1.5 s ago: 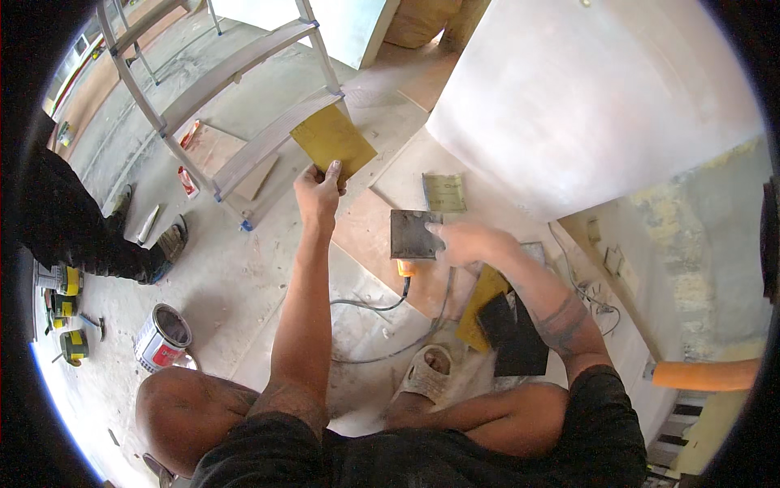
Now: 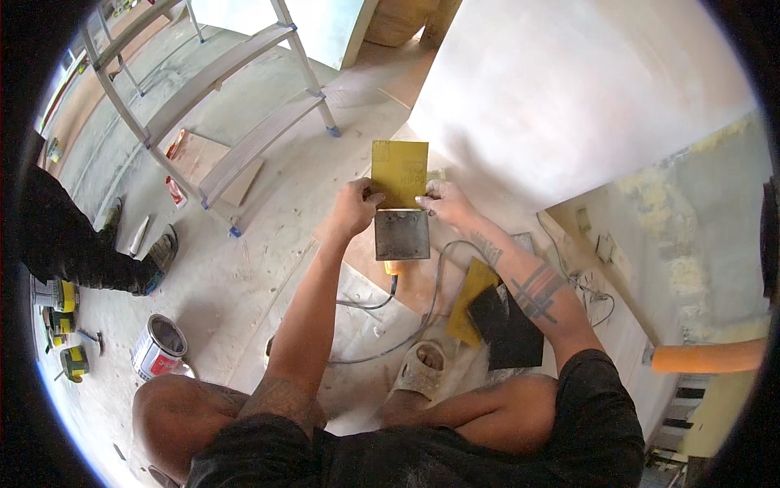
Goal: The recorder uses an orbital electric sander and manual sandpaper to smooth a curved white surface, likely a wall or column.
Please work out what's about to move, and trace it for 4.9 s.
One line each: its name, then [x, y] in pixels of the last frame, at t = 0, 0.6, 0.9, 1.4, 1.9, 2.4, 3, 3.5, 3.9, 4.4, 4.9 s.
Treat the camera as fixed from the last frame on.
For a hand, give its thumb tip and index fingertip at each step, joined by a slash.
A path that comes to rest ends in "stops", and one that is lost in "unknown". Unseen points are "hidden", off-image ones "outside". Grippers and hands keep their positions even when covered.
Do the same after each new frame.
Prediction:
orange and grey electric sander: [401, 239] [400, 240] [397, 240] [400, 240] [397, 241] [401, 243] [411, 242] [410, 237] [411, 233] [413, 241] [409, 260]
black sandpaper sheet with yellow back: [400, 173] [399, 180] [400, 182] [403, 182] [401, 184] [404, 184] [414, 182] [416, 180] [416, 176] [424, 195] [411, 249]
left hand: [380, 197]/[376, 189] [378, 204]/[377, 197] [372, 206]/[373, 202] [373, 214]/[375, 209] [373, 215]/[374, 212] [373, 218]/[376, 215] [379, 219]/[385, 211] [383, 213]/[390, 212] [382, 213]/[387, 209] [379, 190]/[387, 209] [389, 219]/[385, 216]
right hand: [417, 199]/[417, 200] [416, 207]/[415, 208] [418, 208]/[418, 211] [423, 215]/[418, 213] [423, 215]/[422, 214] [425, 215]/[425, 216] [434, 218]/[427, 209] [443, 211]/[436, 207] [443, 206]/[439, 202] [439, 210]/[437, 208] [422, 225]/[417, 212]

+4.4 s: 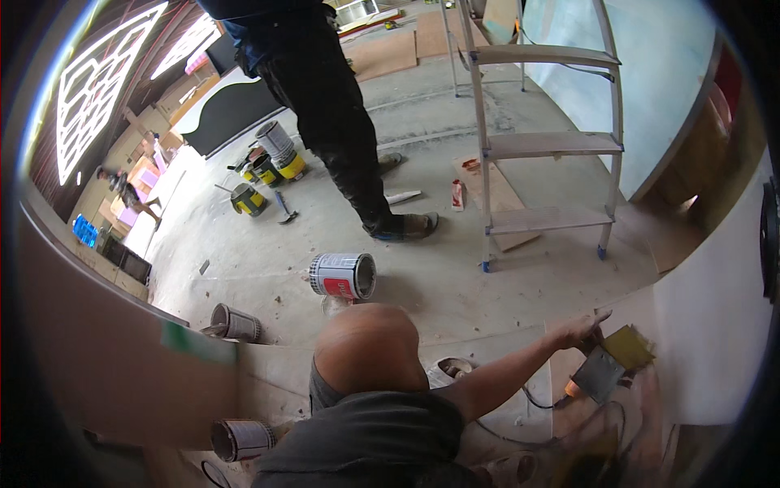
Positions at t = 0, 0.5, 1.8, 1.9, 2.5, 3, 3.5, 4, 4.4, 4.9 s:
orange and grey electric sander: [595, 377] [582, 389] [568, 371] [567, 369] [581, 377] [579, 380] [580, 376] [581, 369] stops
black sandpaper sheet with yellow back: [628, 348] [590, 382] [572, 368] [571, 366] [589, 370] [586, 372] [597, 357] [593, 354] stops
left hand: [607, 322]/[598, 340] [596, 349]/[594, 343] [573, 334]/[577, 334] [572, 333]/[575, 331] [592, 337]/[583, 333] [571, 374]/[563, 370] [580, 360]/[571, 358] [585, 344]/[570, 350] [583, 345]/[577, 333] [582, 350]/[587, 346]
right hand: [626, 367]/[626, 364] [611, 369]/[614, 357] [593, 355]/[599, 354] [592, 353]/[597, 352] [602, 379]/[599, 375] [589, 394]/[590, 386] [602, 377]/[598, 372] [604, 362]/[598, 369] [604, 366]/[611, 367] [602, 362]/[602, 354]

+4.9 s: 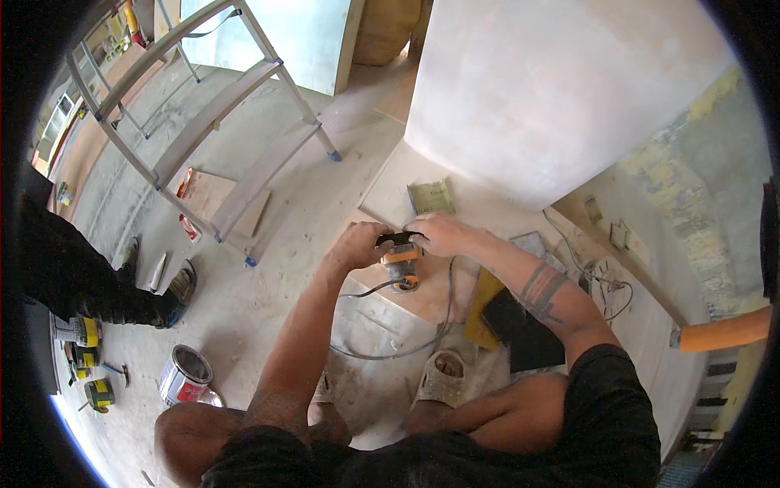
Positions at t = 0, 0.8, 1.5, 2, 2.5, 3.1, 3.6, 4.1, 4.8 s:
left hand: [387, 245]/[389, 237] [393, 241]/[397, 235] [390, 244]/[394, 241] [388, 251]/[400, 237] [379, 249]/[400, 234] [375, 251]/[401, 233] [376, 263]/[393, 231] stops
right hand: [414, 238]/[409, 231] [412, 239]/[412, 235] [416, 238]/[414, 236] [420, 240]/[415, 239] [426, 240]/[410, 236] [426, 243]/[406, 233] [420, 253]/[400, 228] [415, 248]/[392, 236] [415, 252]/[393, 238]

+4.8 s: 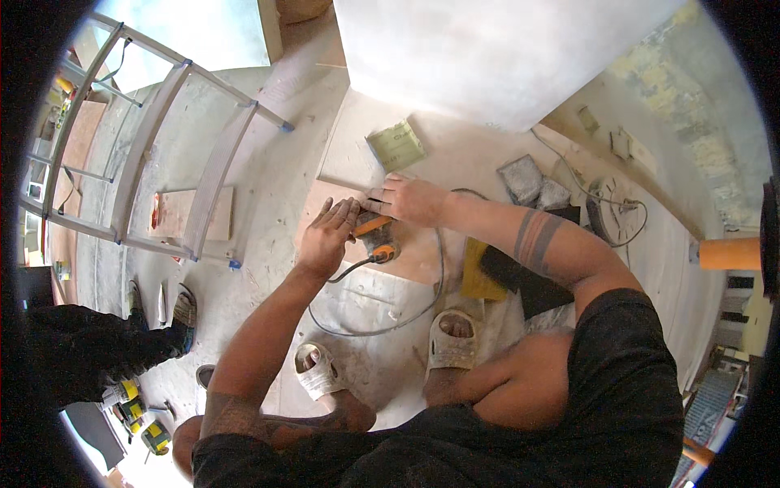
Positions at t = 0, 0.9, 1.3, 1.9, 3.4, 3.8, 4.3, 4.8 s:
orange and grey electric sander: [375, 234] [374, 225] [374, 220] [299, 153] [542, 80] [612, 51] [584, 39] [673, 61]
black sandpaper sheet with yellow back: [367, 215] [364, 203] [367, 201] [260, 150] [509, 46] [586, 10] [573, 4] [655, 20]
left hand: [348, 233]/[357, 203] [321, 206]/[320, 196] [396, 255]/[392, 256] [338, 175]/[324, 181] unknown
right hand: [389, 211]/[362, 203] [410, 180]/[410, 180] [390, 236]/[388, 257] [334, 137]/[313, 154] [592, 99]/[561, 93] [665, 93]/[630, 68] [643, 87]/[625, 68] [705, 113]/[691, 94]

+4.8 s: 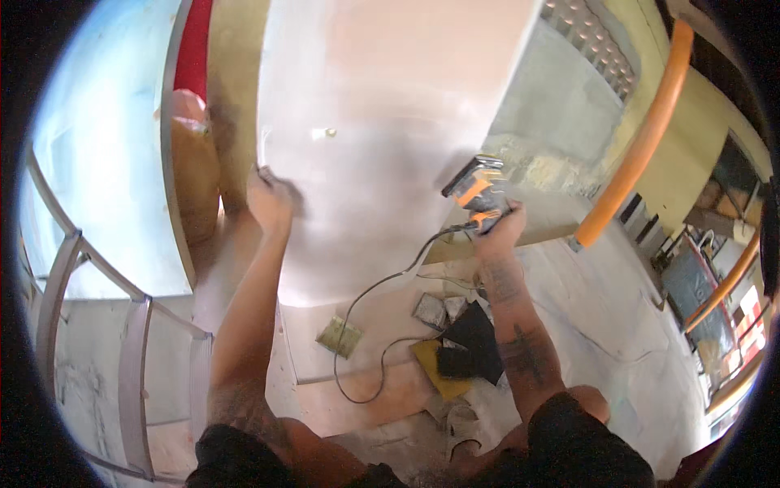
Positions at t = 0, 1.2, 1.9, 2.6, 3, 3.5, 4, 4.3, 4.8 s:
orange and grey electric sander: [480, 192] [453, 189] [466, 183] [471, 176] [450, 169] [479, 175] [450, 174] [483, 170] [446, 177]
left hand: [263, 166]/[255, 165] [266, 146]/[247, 139] [278, 164]/[248, 151] [256, 167]/[232, 155] [257, 163]/[243, 164] [266, 164]/[248, 170] [258, 163]/[238, 163] [268, 163]/[251, 169] [263, 164]/[235, 158]
right hand: [508, 199]/[496, 195] [453, 190]/[475, 191] [455, 191]/[485, 184] [452, 186]/[485, 173] [433, 185]/[467, 171] [474, 178]/[499, 175] [431, 191]/[463, 172] [478, 175]/[501, 172] [425, 197]/[453, 175]

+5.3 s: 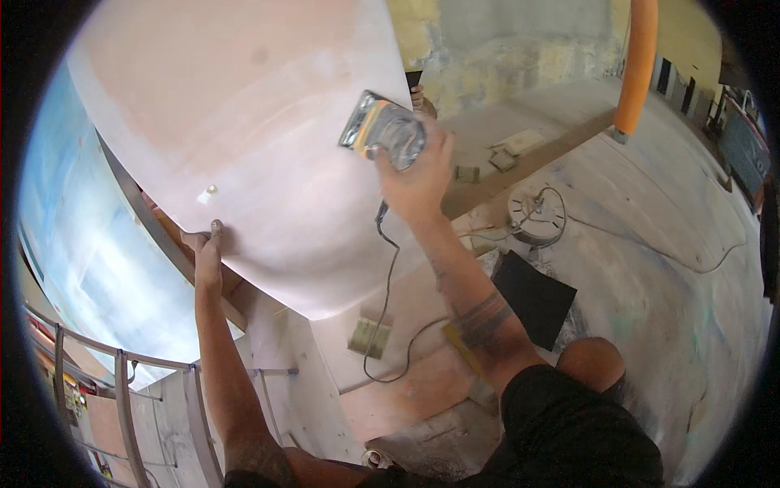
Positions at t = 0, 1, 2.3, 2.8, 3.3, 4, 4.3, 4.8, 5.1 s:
orange and grey electric sander: [384, 131] [373, 131] [415, 148] [310, 166] [306, 189] [251, 201] [203, 227] [179, 232] [201, 225]
left hand: [214, 220]/[218, 228] [216, 217]/[221, 230] [218, 215]/[223, 228] [224, 215]/[224, 220] [225, 217]/[215, 216] [191, 217]/[211, 209] [181, 226]/[214, 209] [160, 250]/[177, 237] [191, 237]/[200, 229]
right hand: [385, 151]/[419, 116] [374, 152]/[406, 116] [419, 154]/[456, 141] [312, 193]/[336, 149] [305, 223]/[305, 187] [263, 221]/[262, 180] [220, 250]/[195, 221] [200, 266]/[168, 254] [231, 259]/[198, 229]

